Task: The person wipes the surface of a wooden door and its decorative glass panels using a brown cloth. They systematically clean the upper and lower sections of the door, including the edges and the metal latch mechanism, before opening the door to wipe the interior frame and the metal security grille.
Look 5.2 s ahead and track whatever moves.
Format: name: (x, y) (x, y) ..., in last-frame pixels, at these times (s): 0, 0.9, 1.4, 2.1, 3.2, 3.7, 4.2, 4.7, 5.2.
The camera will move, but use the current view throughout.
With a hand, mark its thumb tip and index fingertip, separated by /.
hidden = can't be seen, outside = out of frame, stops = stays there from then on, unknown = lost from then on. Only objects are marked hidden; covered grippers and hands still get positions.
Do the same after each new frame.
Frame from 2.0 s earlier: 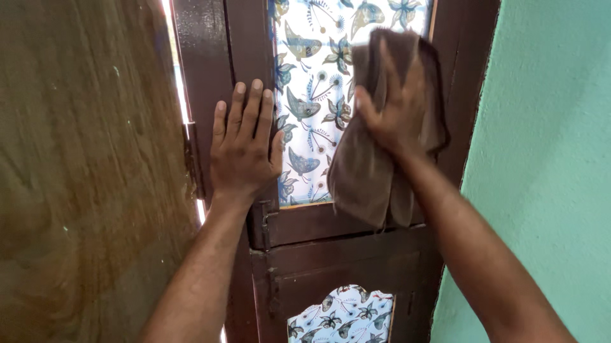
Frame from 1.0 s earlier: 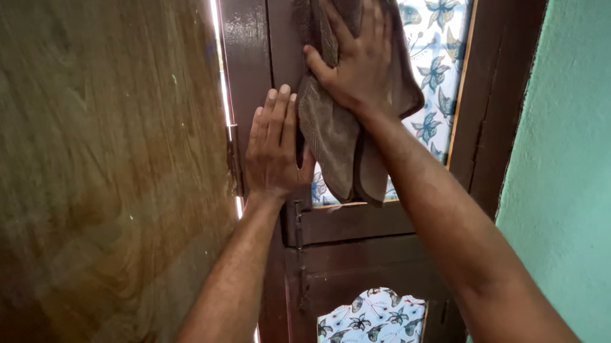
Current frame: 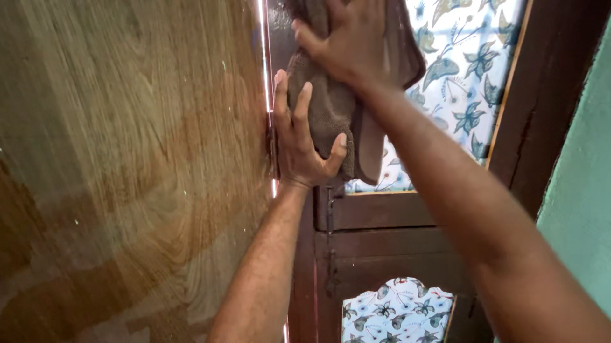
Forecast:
brown cloth: hidden (369, 204) (465, 199) (443, 71) (501, 17) (527, 89) (499, 183) (500, 209) (478, 211)
left hand: (343, 135)/(307, 86) (338, 140)/(313, 99) (339, 138)/(312, 96) (337, 135)/(325, 94) (338, 134)/(319, 101) (355, 131)/(327, 89) (360, 167)/(333, 123) (358, 166)/(339, 124) (339, 164)/(329, 127)

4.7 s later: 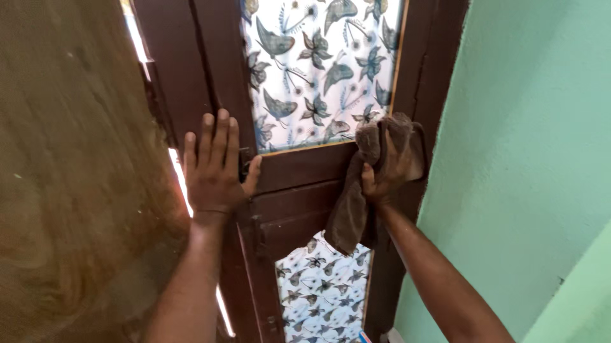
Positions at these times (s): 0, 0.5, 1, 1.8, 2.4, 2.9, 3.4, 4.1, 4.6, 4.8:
brown cloth: (376, 173) (364, 177) (278, 227) (383, 233) (305, 289) (328, 293) (330, 282) (332, 308) (312, 320) outside
left hand: (257, 155)/(231, 119) (239, 156)/(222, 123) (233, 166)/(219, 134) (238, 188)/(217, 157) (245, 213)/(219, 177) (260, 288)/(209, 255) (249, 291)/(213, 261) (256, 290)/(212, 268) (261, 296)/(222, 276) (261, 297)/(221, 277)
right hand: (365, 162)/(389, 131) (361, 162)/(381, 134) (259, 235)/(261, 200) (375, 233)/(392, 201) (298, 304)/(294, 271) (311, 294)/(325, 257) (315, 273)/(340, 241) (312, 310)/(328, 280) (293, 321)/(312, 292) outside/(330, 322)

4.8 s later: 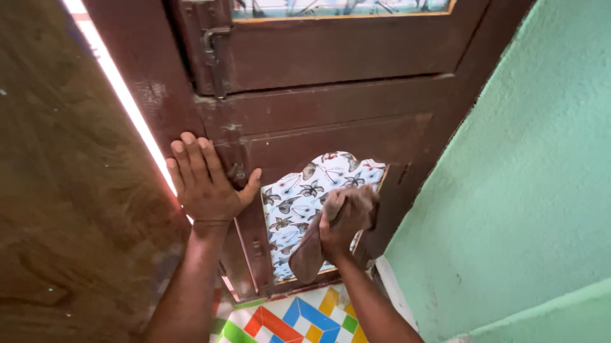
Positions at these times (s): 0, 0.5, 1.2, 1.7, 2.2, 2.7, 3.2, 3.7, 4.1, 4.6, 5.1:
brown cloth: (334, 224) (388, 173) (337, 182) (299, 274) (293, 332) outside outside outside (406, 342) (394, 305) (424, 180)
clear spray bottle with blue nozzle: (355, 289) (355, 289) (355, 289) (355, 289) (365, 296) (401, 342) outside outside outside stops
left hand: (256, 167)/(201, 139) (261, 169)/(208, 141) (260, 174)/(209, 148) (304, 297)/(251, 241) (291, 335)/(288, 297) outside/(310, 308) outside/(380, 332) outside/(385, 322) outside/(392, 297) (320, 257)/(309, 235) (269, 188)/(234, 160)
right hand: (322, 213)/(343, 193) (371, 157)/(415, 134) (322, 171)/(354, 146) (294, 263)/(318, 234) (359, 284)/(379, 269) (405, 336)/(409, 324) outside outside outside (447, 280)/(438, 259) (407, 176)/(443, 160)

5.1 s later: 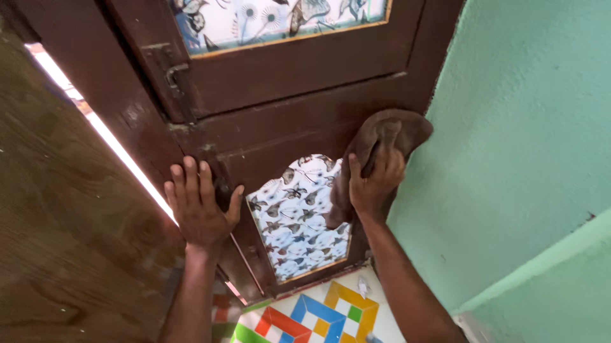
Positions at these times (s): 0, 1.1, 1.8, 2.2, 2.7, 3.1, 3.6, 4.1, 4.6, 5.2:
brown cloth: (380, 157) (346, 146) (384, 121) (298, 157) (386, 138) (335, 212) (349, 276) (307, 332) outside outside
left hand: (240, 184)/(202, 162) (248, 190)/(215, 170) (245, 185)/(217, 169) (249, 185)/(221, 167) (250, 186)/(224, 167) (251, 189)/(227, 167) (324, 286)/(287, 245) (311, 331)/(291, 312) outside/(294, 326) outside/(313, 338)
right hand: (364, 156)/(395, 137) (319, 140)/(366, 129) (367, 114)/(407, 97) (276, 176)/(292, 139) (371, 131)/(410, 123) (320, 217)/(335, 200) (345, 272)/(365, 254) outside/(394, 342) outside outside

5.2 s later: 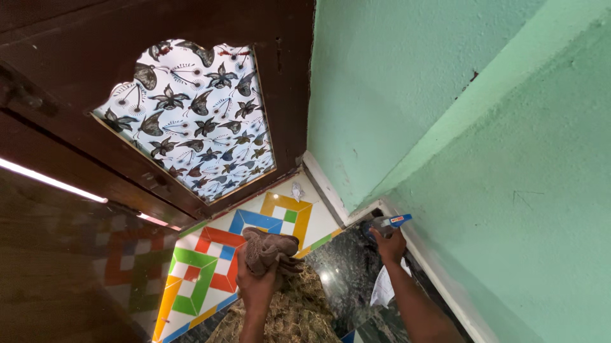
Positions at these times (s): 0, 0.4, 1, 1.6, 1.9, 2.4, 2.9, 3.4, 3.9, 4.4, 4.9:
brown cloth: (270, 252) (278, 251) (286, 234) (289, 97) (286, 51) (245, 112) (225, 132) (216, 93) (230, 156) (233, 23) (258, 95)
clear spray bottle with blue nozzle: (382, 228) (387, 229) (386, 215) stops
left hand: (278, 257)/(252, 242) (285, 258)/(259, 240) (303, 248)/(273, 214) (123, 102)/(57, 71) (133, 93)/(86, 58) (124, 89)/(59, 68) (119, 87)/(66, 59) (118, 85)/(74, 56) (114, 84)/(67, 55) (115, 89)/(61, 58) (113, 91)/(58, 62)
right hand: (369, 227)/(386, 227) (373, 231)/(389, 222) (323, 271)/(337, 233) (304, 98)/(326, 77) (254, 45)/(278, 16) (227, 112)/(231, 92) (201, 139)/(197, 129) (178, 109)/(174, 101) (199, 170)/(193, 165) (210, 41)/(237, 21) (234, 98)/(276, 82)

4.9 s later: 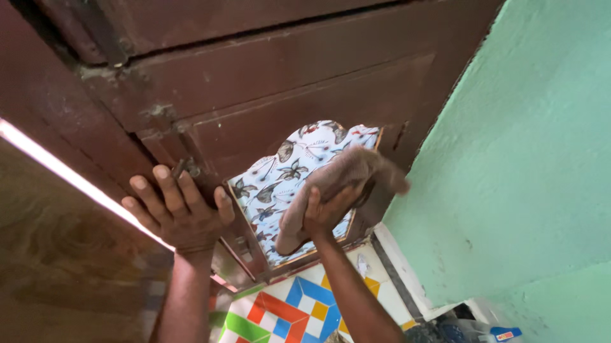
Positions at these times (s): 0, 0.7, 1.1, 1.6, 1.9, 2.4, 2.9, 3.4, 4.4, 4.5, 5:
brown cloth: (339, 189) (402, 76) (270, 103) (420, 96) (379, 189) (383, 156) (329, 200) (178, 206) (190, 290) (157, 306) (127, 310)
left hand: (214, 190)/(178, 168) (207, 187)/(168, 168) (211, 184)/(171, 165) (216, 183)/(177, 162) (217, 183)/(178, 160) (220, 184)/(185, 161) (213, 185)/(175, 162) (130, 260)/(106, 236) (98, 311)/(91, 293) (67, 299)/(56, 278) (70, 327)/(50, 310)
right hand: (314, 189)/(359, 178) (384, 69)/(431, 52) (243, 124)/(254, 84) (401, 104)/(437, 86) (370, 179)/(401, 169) (350, 166)/(382, 156) (299, 202)/(320, 188) (160, 227)/(156, 219) (186, 276)/(165, 236) (165, 288)/(128, 244) (117, 307)/(99, 217)

